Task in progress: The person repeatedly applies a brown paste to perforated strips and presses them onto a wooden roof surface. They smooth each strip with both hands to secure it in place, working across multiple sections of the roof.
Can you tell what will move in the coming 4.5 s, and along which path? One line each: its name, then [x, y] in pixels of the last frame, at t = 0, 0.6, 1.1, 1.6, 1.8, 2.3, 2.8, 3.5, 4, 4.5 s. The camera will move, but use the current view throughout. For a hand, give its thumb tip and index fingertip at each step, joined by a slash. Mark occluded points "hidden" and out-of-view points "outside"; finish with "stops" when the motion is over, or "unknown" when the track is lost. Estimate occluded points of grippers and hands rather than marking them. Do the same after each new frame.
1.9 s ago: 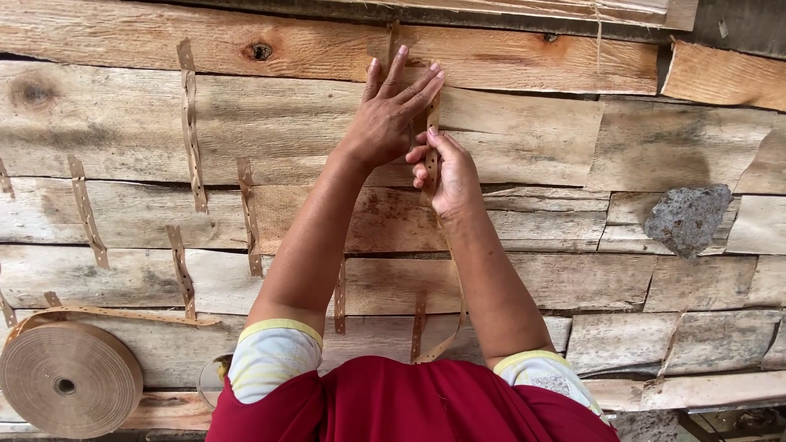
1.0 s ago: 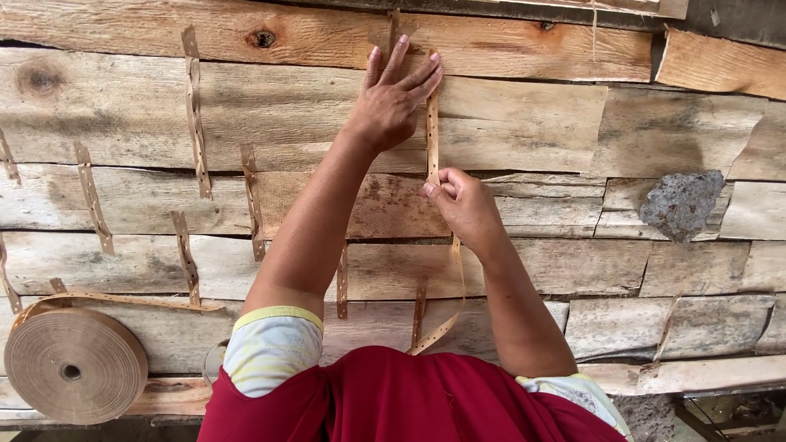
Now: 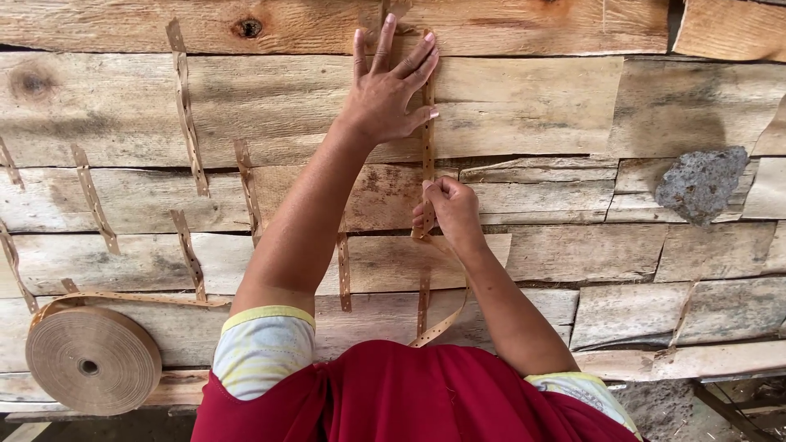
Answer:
perforated brown paper tape strip: [425, 221] [425, 222] [426, 218] [425, 218] [423, 217] [426, 219] [425, 222] [424, 226] [449, 181] [447, 157]
left hand: [436, 112]/[439, 48] [439, 114]/[439, 50] [443, 127]/[448, 57] [443, 107]/[447, 58] [432, 134]/[442, 96] [439, 144]/[439, 97] [439, 177]/[440, 99] [441, 182]/[441, 101] [438, 169]/[444, 96] [440, 169]/[441, 96]
right hand: [423, 183]/[423, 199] [422, 183]/[421, 198] [422, 182]/[422, 199] [421, 182]/[418, 193] [422, 180]/[422, 196] [422, 182]/[425, 198] [421, 181]/[417, 189] [422, 190]/[421, 196] [435, 72]/[512, 20] [417, 31]/outside

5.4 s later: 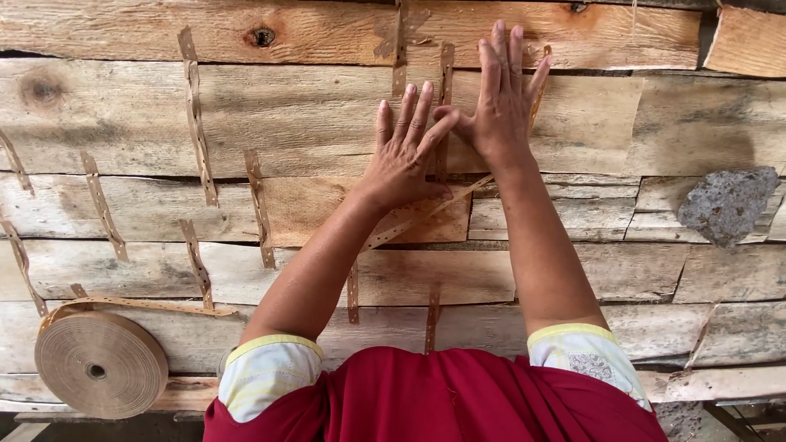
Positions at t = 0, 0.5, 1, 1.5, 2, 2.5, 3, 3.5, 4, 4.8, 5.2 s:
perforated brown paper tape strip: [476, 185] [464, 195] [456, 203] [478, 192] [478, 186] [446, 194] [468, 160] [461, 157] [477, 142] [491, 118] [499, 135]
left hand: [449, 190]/[451, 111] [450, 195]/[443, 102] [452, 199]/[443, 104] [443, 160]/[441, 103] [435, 149]/[448, 121] [415, 132]/[390, 90] [396, 151]/[412, 88] [406, 152]/[417, 90] [406, 155]/[418, 91] [405, 148]/[398, 89] [397, 141]/[397, 88]
right hand: [425, 110]/[484, 39] [441, 131]/[469, 76] [434, 171]/[468, 100] [476, 129]/[528, 79] [443, 107]/[493, 44] [410, 32]/outside outside outside outside [418, 70]/[422, 35] [432, 77]/[433, 48]

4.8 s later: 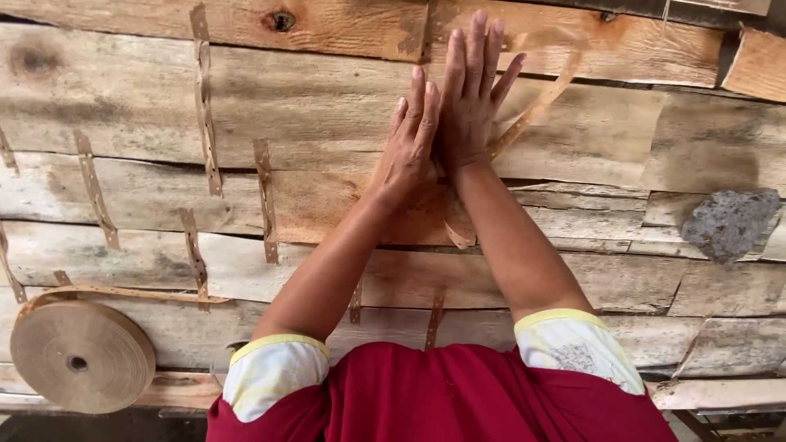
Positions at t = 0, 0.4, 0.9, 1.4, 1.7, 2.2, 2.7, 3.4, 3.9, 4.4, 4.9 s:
perforated brown paper tape strip: [521, 125] [529, 143] [551, 243] outside outside [275, 404] [249, 367] outside outside outside [526, 388]
left hand: [426, 147]/[430, 87] [418, 140]/[429, 86] [423, 151]/[450, 104] outside outside outside [221, 399]/[227, 408] outside outside outside/[496, 421] [449, 251]/[457, 223]
right hand: [450, 69]/[459, 33] [465, 78]/[471, 48] [661, 290]/[689, 300] outside outside [338, 356]/[324, 361] [302, 393]/[293, 386] [247, 402]/[236, 371] outside/[367, 423] outside/[566, 437] [578, 331]/[563, 321]

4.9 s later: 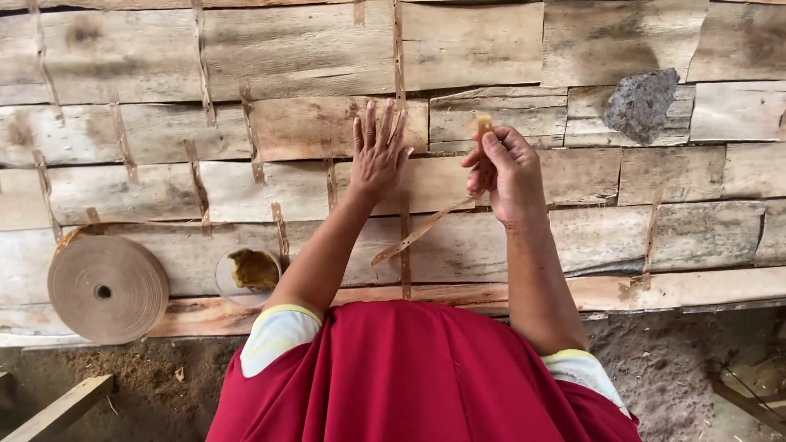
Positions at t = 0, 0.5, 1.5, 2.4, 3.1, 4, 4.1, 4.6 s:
perforated brown paper tape strip: [464, 203] [434, 127] [430, 146] [421, 153] [427, 141] [430, 153] stops
left hand: [407, 148]/[404, 113] [409, 109]/[407, 75] [413, 105]/[429, 71] [427, 105]/[431, 76] stops
right hand: [488, 134]/[479, 136] [432, 119]/[431, 125] [430, 141]/[428, 148] [416, 154]/[415, 159] [420, 140]/[436, 112] [421, 137]/[440, 102] [423, 141]/[443, 112] [429, 143]/[436, 125]

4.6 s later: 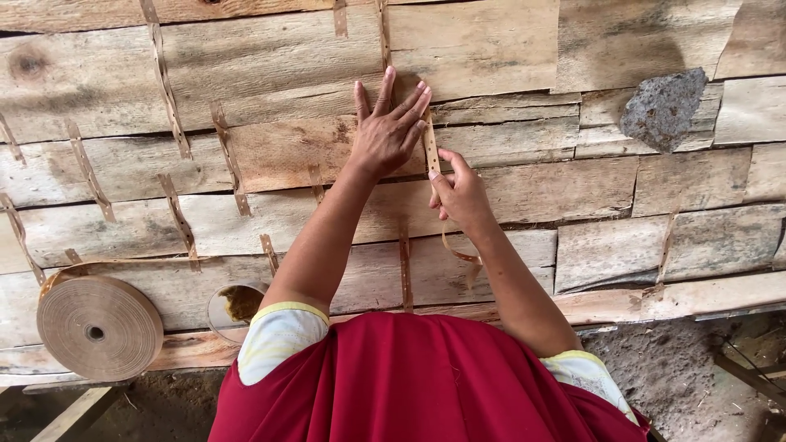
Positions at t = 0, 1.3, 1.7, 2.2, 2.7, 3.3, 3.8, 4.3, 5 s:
perforated brown paper tape strip: [435, 178] [428, 190] [428, 188] [430, 187] [428, 185] [430, 192] [430, 190] [429, 200] [434, 197]
left hand: [424, 124]/[428, 88] [415, 121]/[432, 107] [416, 119]/[430, 113] [428, 111]/[434, 94] [430, 123]/[431, 87] [428, 137]/[433, 91] [436, 144]/[442, 102] [432, 164]/[434, 131] [440, 190]/[433, 131]
right hand: [430, 174]/[436, 149] [426, 187]/[434, 158] [426, 186]/[435, 156] [426, 187]/[436, 155] [425, 187]/[435, 156] [427, 200]/[445, 165] [426, 199]/[437, 199] [424, 199]/[435, 199] [429, 200]/[432, 192]

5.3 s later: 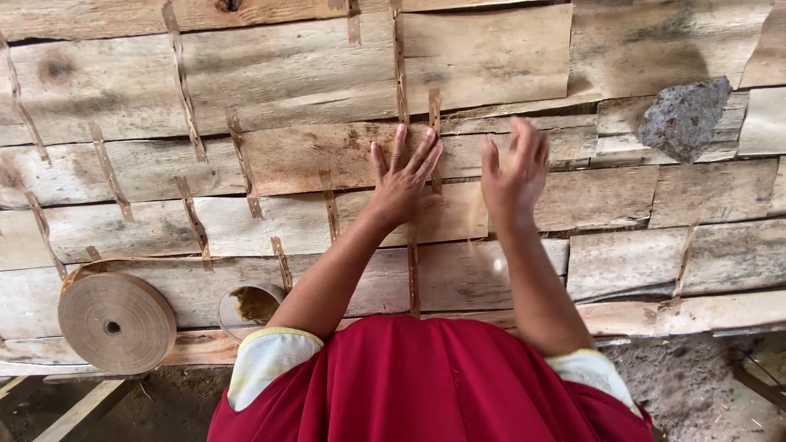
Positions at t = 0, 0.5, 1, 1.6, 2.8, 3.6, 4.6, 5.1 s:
perforated brown paper tape strip: [476, 233] [500, 74] [504, 40] [520, 69] [497, 143] [524, 129] [355, 334] [206, 356]
left hand: [442, 198]/[441, 141] [437, 191]/[443, 141] [439, 186]/[444, 139] [442, 193]/[437, 139] [447, 135]/[448, 96] [490, 163]/[495, 124] [336, 363]/[355, 369] [201, 392]/[230, 384]
right hand: [481, 142]/[505, 126] [433, 113]/[463, 92] [429, 86]/[472, 59] [427, 123]/[464, 85] [507, 137]/[527, 127] [558, 164]/[575, 152] [405, 310]/[376, 295] [276, 305]/[268, 285]

